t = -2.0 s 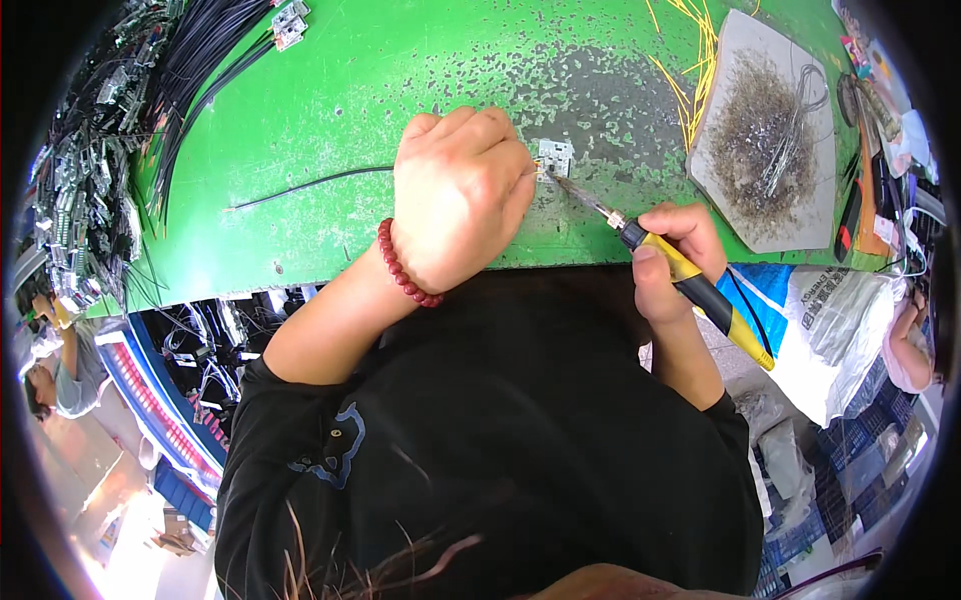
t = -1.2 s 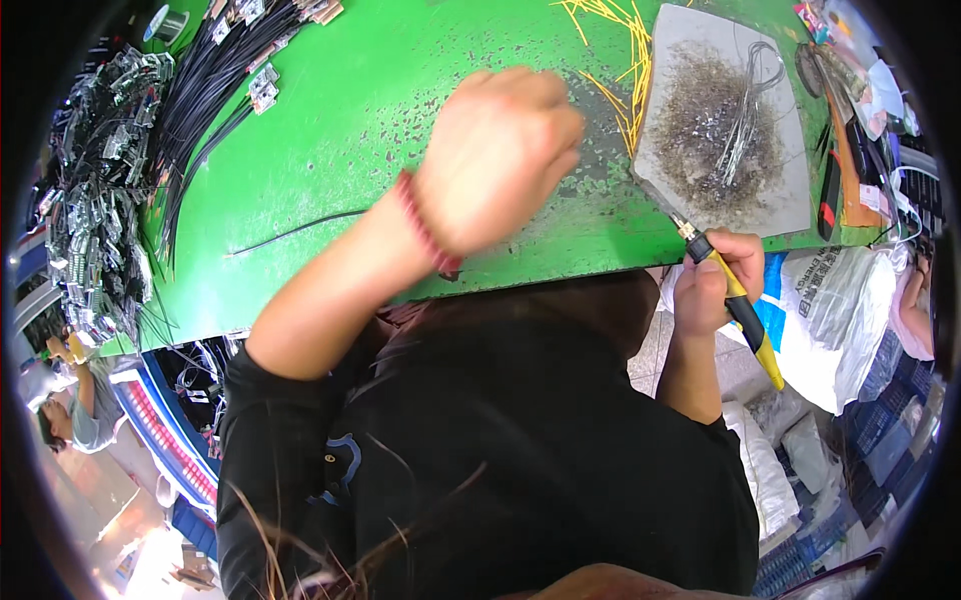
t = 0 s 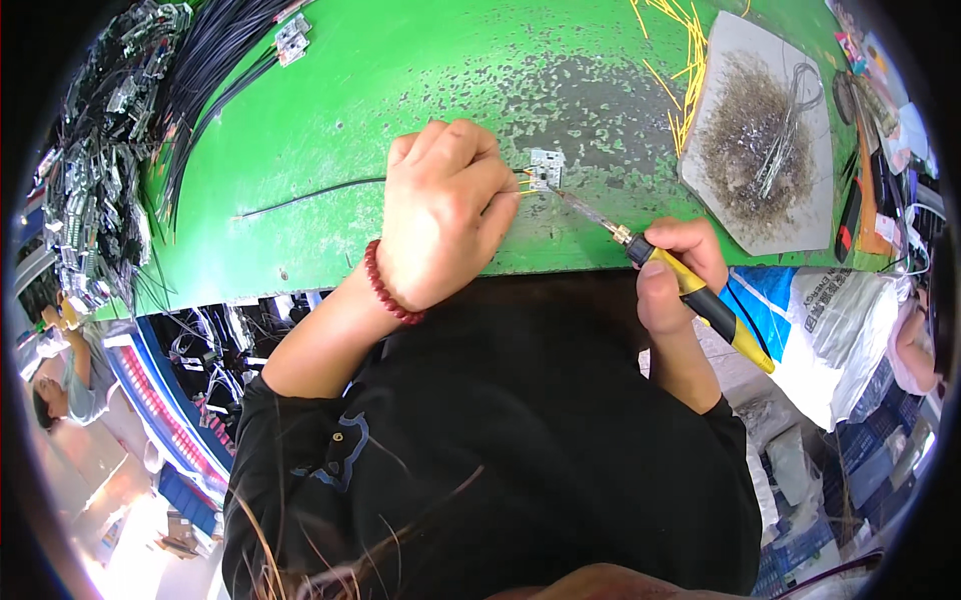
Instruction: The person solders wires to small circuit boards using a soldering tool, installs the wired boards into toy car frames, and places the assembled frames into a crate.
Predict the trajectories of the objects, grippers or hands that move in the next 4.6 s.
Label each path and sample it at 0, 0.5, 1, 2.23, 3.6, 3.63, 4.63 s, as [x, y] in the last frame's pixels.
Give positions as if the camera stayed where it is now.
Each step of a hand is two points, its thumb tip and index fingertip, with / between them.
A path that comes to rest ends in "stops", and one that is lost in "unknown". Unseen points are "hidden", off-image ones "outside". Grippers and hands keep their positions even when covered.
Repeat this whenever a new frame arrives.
yellow and black soldering iron: [676, 274] [670, 274] [673, 269] [633, 229] [884, 306] [880, 328] [664, 168]
long circuit board with thin black wires: hidden hidden hidden hidden [741, 52] [750, 45] [540, 57]
short yellow wire: [526, 192] [529, 189] [529, 183] [501, 195] stops
left hand: [505, 193]/[503, 190] [509, 187]/[506, 188] [509, 183]/[503, 183] [153, 231]/[154, 227] [611, 15]/outside [608, 4]/outside [528, 60]/[520, 17]
right hand: [644, 262]/[653, 236] [633, 256]/[646, 234] [628, 252]/[650, 212] [590, 186]/[591, 152] [865, 181]/[920, 214] [871, 201]/[925, 234] [564, 170]/[553, 152]

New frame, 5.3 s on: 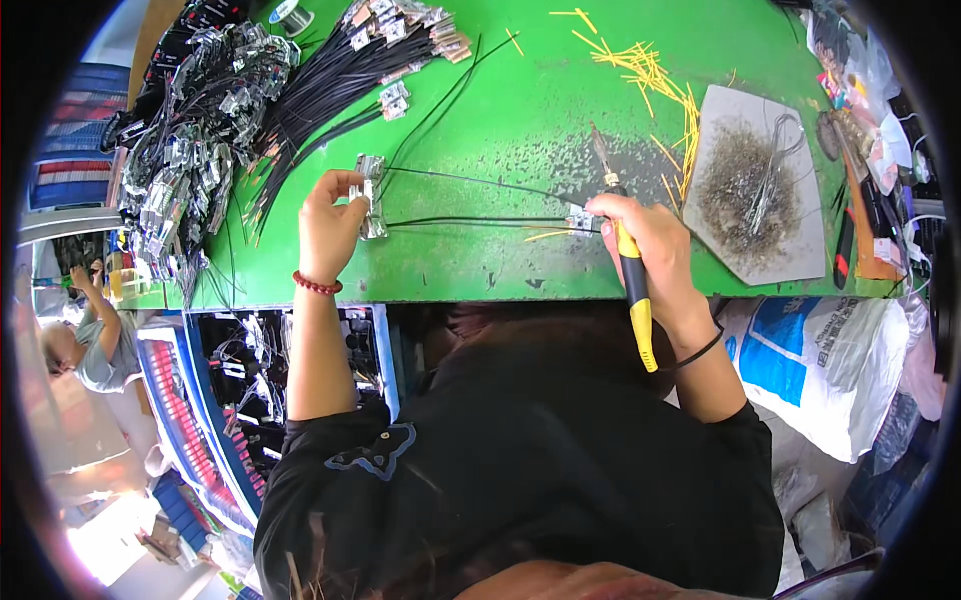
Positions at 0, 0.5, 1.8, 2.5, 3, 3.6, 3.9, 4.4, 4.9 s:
yellow and black soldering iron: [628, 252] [657, 274] [664, 270] [665, 277] [796, 333] [783, 324] [706, 289] [697, 284] [695, 282]
left hand: [364, 202]/[358, 180] [573, 246]/[577, 237] [586, 249]/[585, 245] [582, 246]/[582, 241] [575, 228]/[579, 221] [567, 222]/[568, 215] [572, 222]/[571, 217] stops
right hand: [606, 229]/[595, 209] [612, 242]/[627, 218] [618, 243]/[644, 212] [630, 246]/[635, 219] [794, 303]/[795, 280] [769, 300]/[776, 288] [673, 276]/[681, 259] [665, 266]/[669, 254] [660, 267]/[669, 255]

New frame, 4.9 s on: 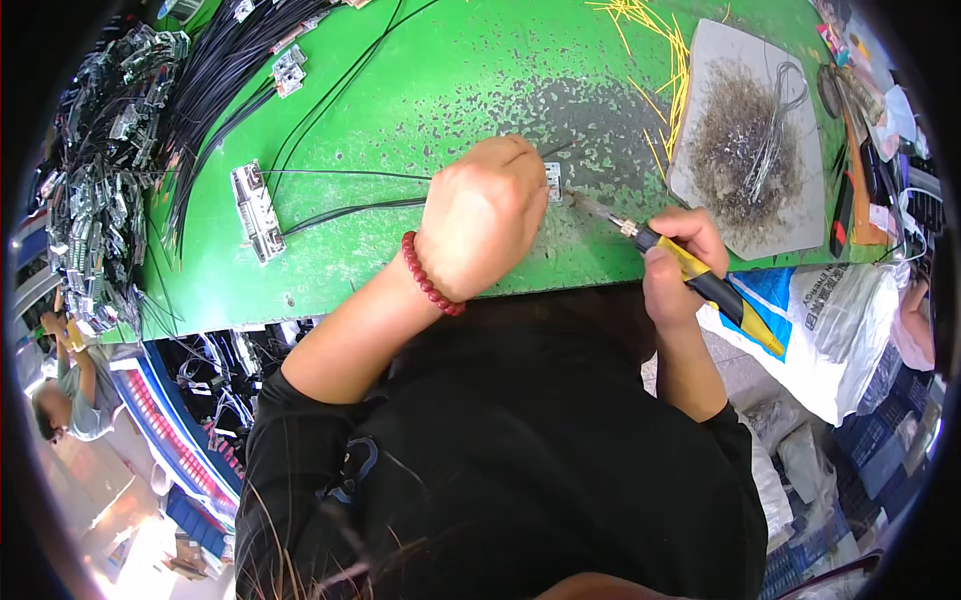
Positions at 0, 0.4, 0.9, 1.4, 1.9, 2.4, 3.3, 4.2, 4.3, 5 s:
yellow and black soldering iron: [689, 265] [690, 269] [688, 268] [681, 266] [689, 269] [670, 196] [652, 228] [683, 266] stops
right hand: [646, 246]/[656, 228] [650, 247]/[662, 229] [647, 247]/[657, 227] [635, 245]/[646, 226] [648, 247]/[661, 227] [605, 144]/[628, 100] [594, 176]/[607, 143] [637, 239]/[652, 224] stops

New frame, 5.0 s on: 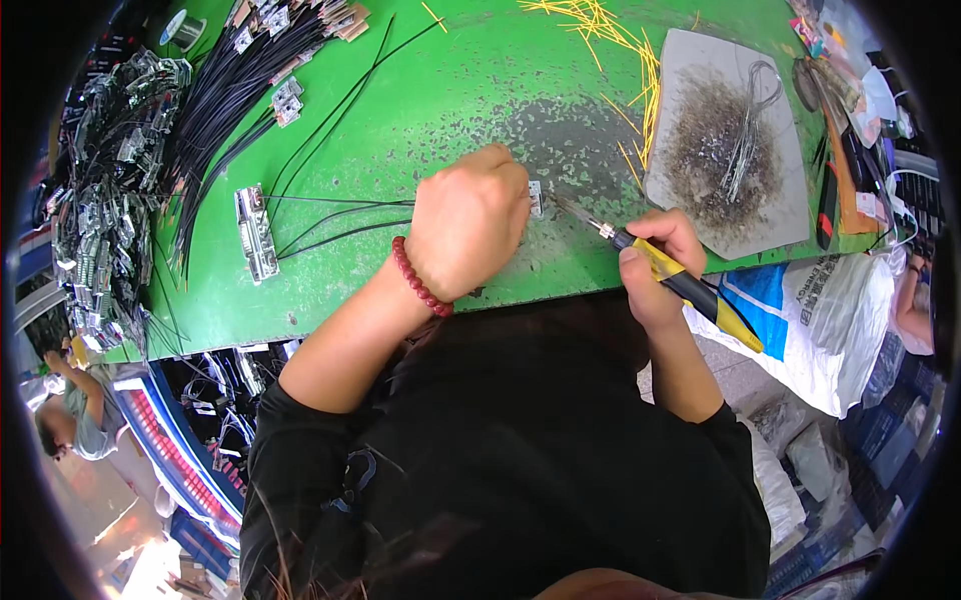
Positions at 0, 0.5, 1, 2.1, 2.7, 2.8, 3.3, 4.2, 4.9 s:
yellow and black soldering iron: [664, 268] [659, 266] [662, 271] [662, 264] [605, 180] [594, 180] [619, 218] [621, 206] [625, 206]
left hand: [517, 196]/[512, 199] [519, 188]/[511, 191] [518, 186]/[508, 189] [383, 63]/[368, 68] [434, 193]/[425, 192] [448, 208]/[439, 196] [505, 194]/[498, 188] [518, 209]/[506, 205] [511, 213]/[503, 208]
right hand: [619, 250]/[633, 231] [611, 249]/[623, 232] [607, 249]/[620, 233] [624, 245]/[639, 221] [520, 158]/[536, 91] [512, 166]/[524, 103] [556, 174]/[574, 135] [545, 193]/[553, 143] [558, 194]/[556, 150]

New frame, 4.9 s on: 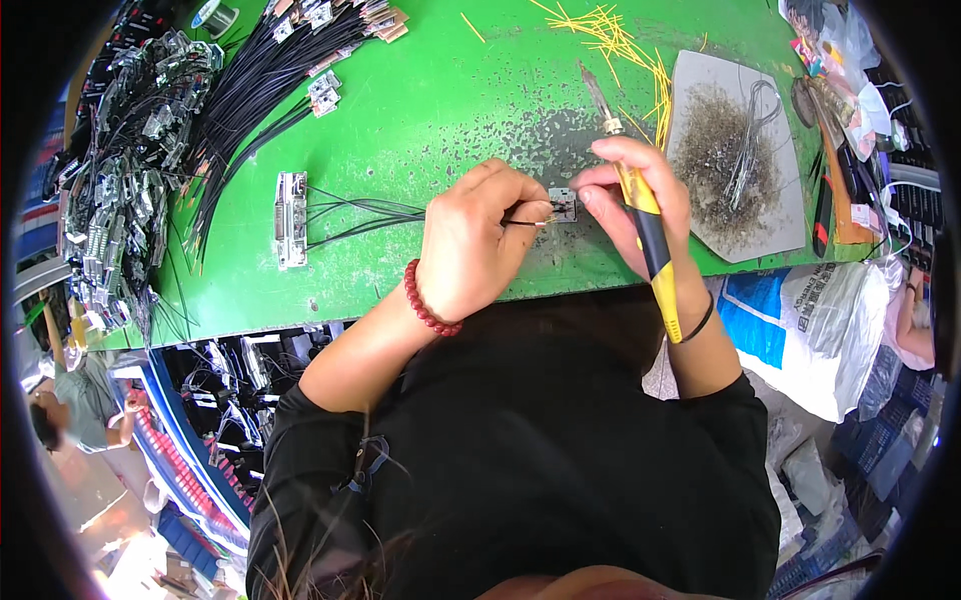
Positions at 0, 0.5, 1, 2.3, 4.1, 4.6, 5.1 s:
yellow and black soldering iron: [643, 207] [580, 220] [739, 277] [721, 292] [671, 270] [678, 273] [637, 253]
right hand: [582, 195]/[584, 154] [553, 217]/[544, 172] [724, 257]/[721, 213] [699, 272]/[699, 255] [630, 252]/[642, 239] [638, 252]/[650, 237] [580, 235]/[590, 196]

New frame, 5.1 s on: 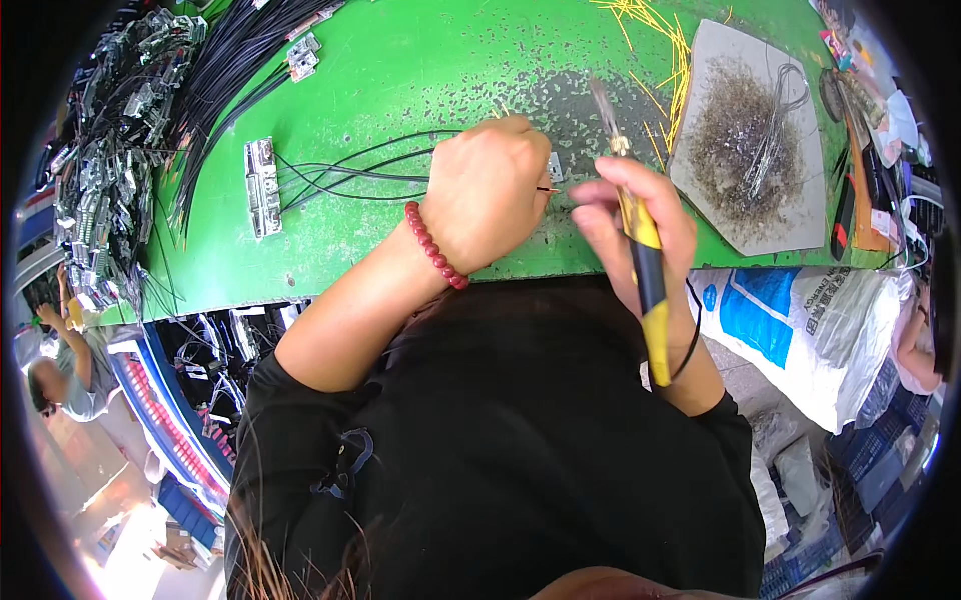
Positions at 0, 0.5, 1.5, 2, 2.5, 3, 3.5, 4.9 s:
yellow and black soldering iron: [641, 237] [615, 218] [621, 195] [632, 197] [622, 194] [619, 192] [633, 214] [688, 261]
right hand: [578, 212]/[590, 168] [564, 182]/[576, 138] [579, 163]/[576, 126] [586, 166]/[584, 128] [578, 162]/[576, 129] [577, 155]/[572, 125] [589, 170]/[589, 140] [656, 236]/[663, 216]

